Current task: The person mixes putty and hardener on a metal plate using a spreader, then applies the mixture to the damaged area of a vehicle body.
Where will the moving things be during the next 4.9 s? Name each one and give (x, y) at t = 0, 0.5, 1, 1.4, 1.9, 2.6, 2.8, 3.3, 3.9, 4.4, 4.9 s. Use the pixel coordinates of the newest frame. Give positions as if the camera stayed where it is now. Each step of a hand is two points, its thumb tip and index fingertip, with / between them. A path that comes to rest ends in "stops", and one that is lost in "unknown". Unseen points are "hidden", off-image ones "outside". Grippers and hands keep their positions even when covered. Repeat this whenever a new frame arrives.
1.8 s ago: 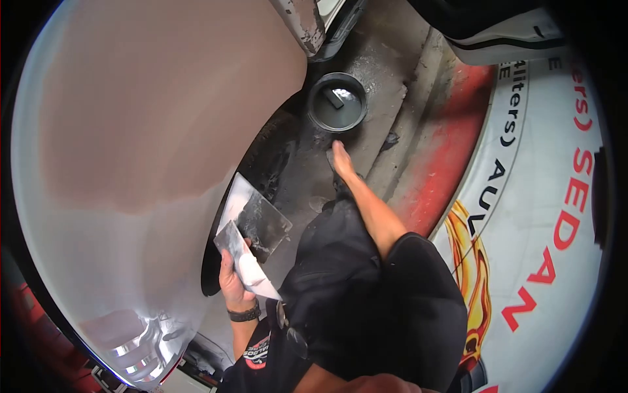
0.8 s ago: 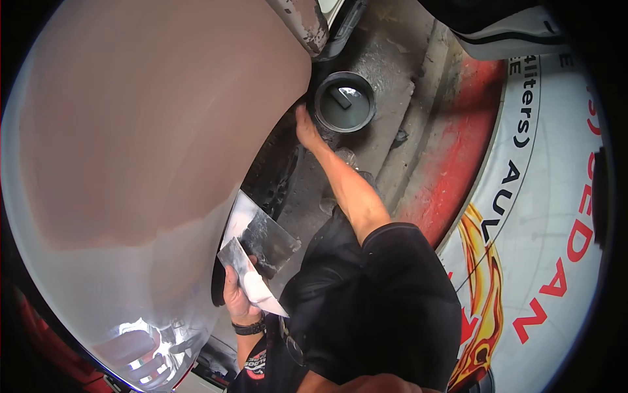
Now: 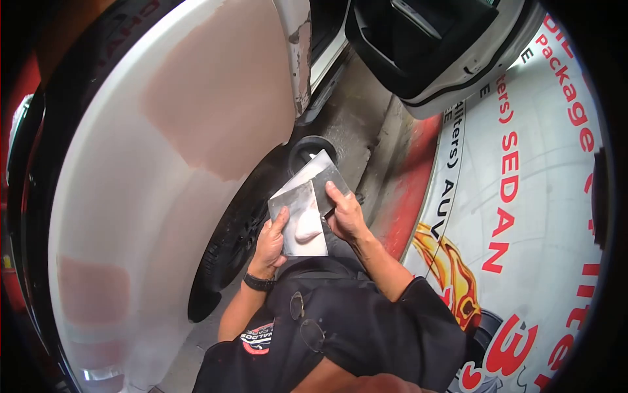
metal mixing plate with putty: (298, 220) (305, 151) (317, 107) (330, 112) (314, 109) (334, 119) (330, 111) (340, 126) (342, 121) (337, 108) (343, 118)
flat metal spreader: (320, 179) (372, 141) (369, 140) (365, 128) (358, 116) (374, 112) (381, 126) (369, 151) (374, 136) (379, 161) (390, 142)
left hand: (281, 208)/(296, 204) (289, 138)/(310, 140) (300, 93)/(314, 109) (317, 104)/(342, 98) (295, 101)/(321, 106) (313, 104)/(338, 113) (305, 98)/(330, 100) (330, 114)/(333, 139) (331, 113)/(353, 114) (317, 99)/(338, 98) (328, 109)/(337, 111)
right hand: (332, 182)/(318, 175) (372, 153)/(358, 131) (370, 161)/(354, 149) (366, 153)/(362, 126) (369, 127)/(356, 101) (383, 130)/(365, 103) (388, 138)/(368, 115) (367, 170)/(354, 156) (375, 155)/(370, 131) (389, 138)/(374, 138) (391, 151)/(388, 124)

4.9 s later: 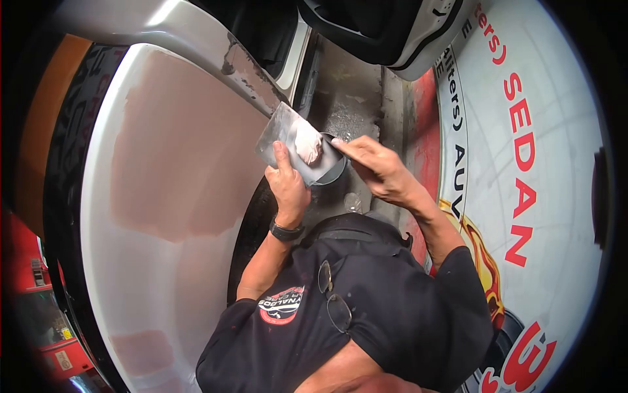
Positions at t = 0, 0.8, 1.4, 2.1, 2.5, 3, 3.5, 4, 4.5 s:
metal mixing plate with putty: (297, 143) (306, 150) (270, 137) (277, 146) (280, 148) (288, 150) (291, 145) (297, 145) (280, 148)
flat metal spreader: (351, 157) (359, 136) (343, 169) (339, 117) (318, 142) (316, 141) (329, 155) (326, 172) (332, 150)
left hand: (275, 143)/(291, 136) (289, 139)/(307, 134) (247, 131)/(269, 124) (252, 144)/(277, 133) (266, 146)/(293, 155) (261, 143)/(286, 133) (278, 141)/(297, 156) (278, 141)/(300, 127) (263, 143)/(283, 133)
right hand: (358, 165)/(339, 139) (368, 144)/(347, 119) (351, 192)/(331, 179) (351, 141)/(323, 120) (327, 163)/(304, 142) (343, 154)/(309, 136) (335, 179)/(311, 167) (330, 188)/(313, 163) (345, 162)/(322, 142)

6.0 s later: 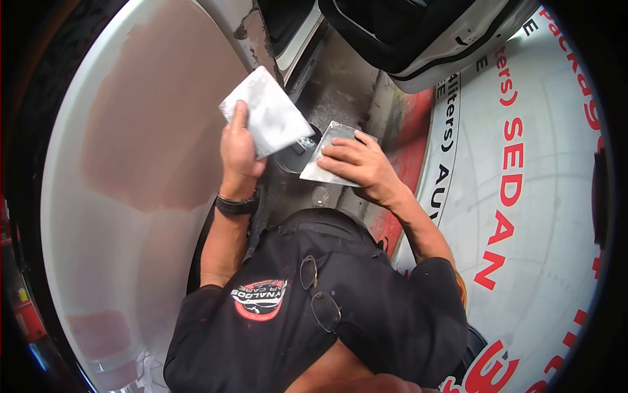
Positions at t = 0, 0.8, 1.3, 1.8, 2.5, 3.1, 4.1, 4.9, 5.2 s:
metal mixing plate with putty: (266, 112) (298, 141) (284, 129) (296, 132) (269, 121) (86, 101) (54, 68) (61, 51) (64, 55)
flat metal spreader: (338, 154) (355, 146) (335, 163) (333, 127) (322, 144) (331, 93) (245, 22) (246, 18) (255, 10)
left hand: (244, 103)/(267, 101) (289, 127)/(312, 127) (268, 116)/(285, 132) (271, 119)/(298, 110) (246, 118)/(261, 124) (51, 69)/(101, 49) unknown
right hand: (342, 173)/(326, 160) (360, 156)/(346, 130) (337, 188)/(318, 173) (341, 154)/(324, 127) (326, 170)/(307, 155) (338, 101)/(336, 97) (250, 38)/(250, 7) (249, 36)/(251, 2) (258, 29)/outside

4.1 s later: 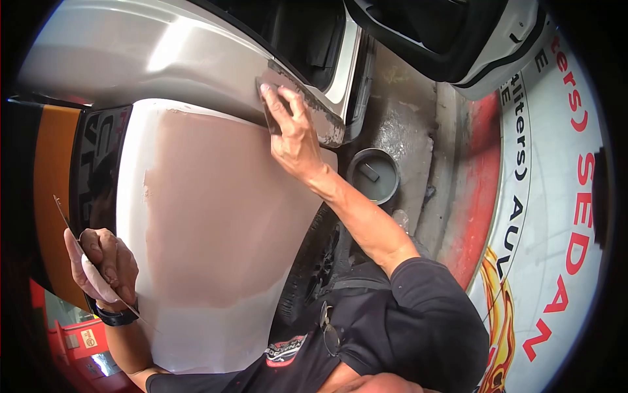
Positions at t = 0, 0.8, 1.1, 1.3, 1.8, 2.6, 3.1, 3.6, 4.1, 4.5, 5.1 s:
metal mixing plate with putty: (96, 267) (94, 275) (99, 273) (96, 273) (94, 268) (96, 266) (97, 267) (99, 268) (107, 251) (158, 247) (115, 217)
flat metal spreader: (269, 104) (268, 99) (275, 86) (273, 83) (272, 100) (269, 111) (274, 82) (266, 115) (293, 120) (222, 224) (328, 129)
left hand: (67, 231)/(92, 258) (84, 262)/(91, 258) (81, 246)/(95, 258) (83, 255)/(94, 259) (85, 255)/(91, 253) (80, 244)/(93, 252) (82, 243)/(96, 250) (78, 235)/(98, 251) (79, 225)/(102, 236) (119, 214)/(151, 209) (84, 215)/(99, 186)
right hand: (283, 119)/(266, 87) (281, 118)/(264, 81) (289, 106)/(274, 70) (286, 99)/(270, 64) (289, 119)/(269, 84) (284, 129)/(263, 94) (286, 100)/(273, 63) (280, 137)/(255, 99) (311, 146)/(289, 111) (256, 261)/(220, 267) (333, 143)/(319, 113)

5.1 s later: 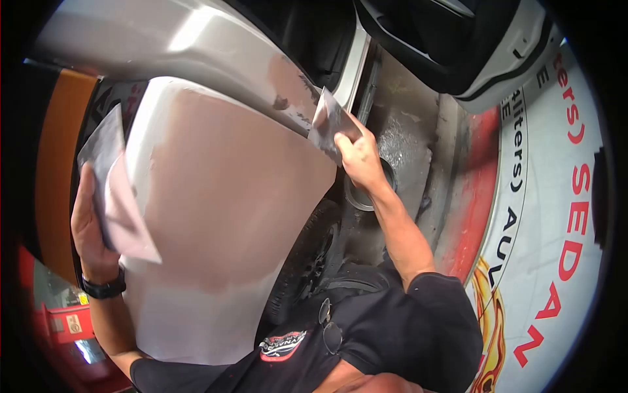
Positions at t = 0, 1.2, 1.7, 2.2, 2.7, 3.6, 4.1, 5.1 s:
metal mixing plate with putty: (116, 189) (94, 230) (97, 225) (98, 222) (99, 217) (100, 216) (141, 195) (108, 205)
flat metal spreader: (333, 125) (310, 91) (299, 118) (297, 98) (295, 127) (288, 122) (311, 122) (340, 116)
left hand: (86, 183)/(104, 156) (69, 192)/(93, 215) (70, 188)/(94, 216) (74, 186)/(94, 216) (77, 185)/(97, 212) (76, 191)/(101, 203) (91, 179)/(113, 163) (81, 197)/(92, 167)
right hand: (337, 139)/(325, 109) (315, 102)/(307, 71) (307, 130)/(298, 102) (300, 113)/(296, 81) (305, 146)/(293, 110) (294, 147)/(283, 106) (322, 143)/(305, 113) (341, 126)/(335, 104)

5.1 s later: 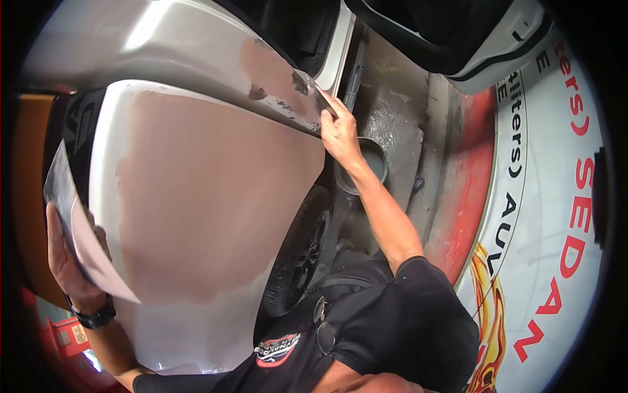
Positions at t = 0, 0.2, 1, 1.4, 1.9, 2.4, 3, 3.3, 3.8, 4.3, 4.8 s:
metal mixing plate with putty: (83, 228) (81, 239) (76, 250) (72, 251) (74, 244) (77, 244) (75, 245) (108, 215) (130, 239) (77, 203) (58, 248)
flat metal spreader: (325, 102) (308, 85) (306, 87) (294, 103) (297, 127) (291, 104) (290, 128) (340, 103) (149, 229) (336, 114) (315, 100)
left hand: (56, 224)/(63, 190) (54, 229)/(56, 194) (51, 225)/(76, 217) (50, 227)/(71, 237) (52, 225)/(75, 213) (52, 221)/(77, 219) (54, 226)/(72, 201) (59, 217)/(72, 185) (91, 208)/(124, 200) (55, 239)/(46, 191) (48, 232)/(54, 209)
right hand: (327, 112)/(318, 88) (317, 98)/(309, 75) (310, 104)/(305, 77) (294, 119)/(293, 88) (301, 138)/(295, 110) (295, 119)/(289, 88) (297, 145)/(287, 113) (348, 121)/(329, 93) (192, 272)/(146, 266) (345, 129)/(335, 106) (321, 111)/(317, 89)

